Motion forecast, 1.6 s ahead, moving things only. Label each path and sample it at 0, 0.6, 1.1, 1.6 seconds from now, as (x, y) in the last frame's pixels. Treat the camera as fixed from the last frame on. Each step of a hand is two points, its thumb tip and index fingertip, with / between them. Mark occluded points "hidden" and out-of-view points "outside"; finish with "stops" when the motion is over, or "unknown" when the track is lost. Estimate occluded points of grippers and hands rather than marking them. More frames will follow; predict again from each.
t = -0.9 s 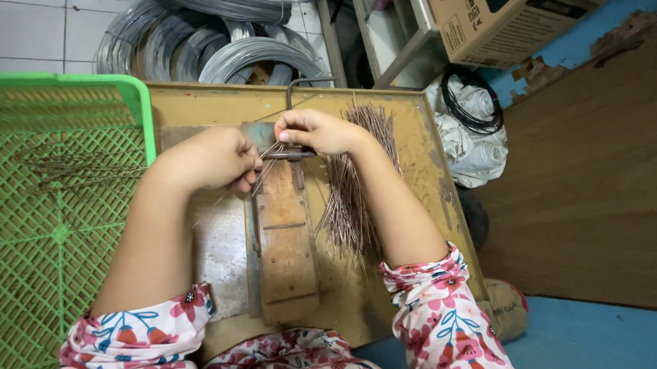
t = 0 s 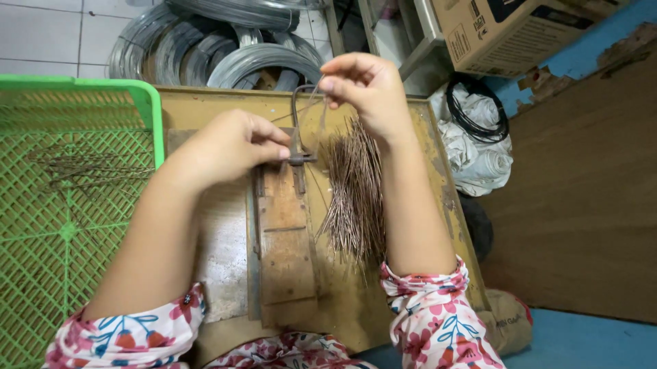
bent copper wire pieces: (305, 115) (240, 159) (66, 209) (28, 166)
left hand: (288, 156)/(293, 146) (243, 160)/(241, 146) (72, 216)/(66, 199) (136, 264)/(91, 244)
right hand: (320, 84)/(321, 74) (262, 156)/(262, 115) (114, 229)/(92, 198) (58, 175)/(49, 162)

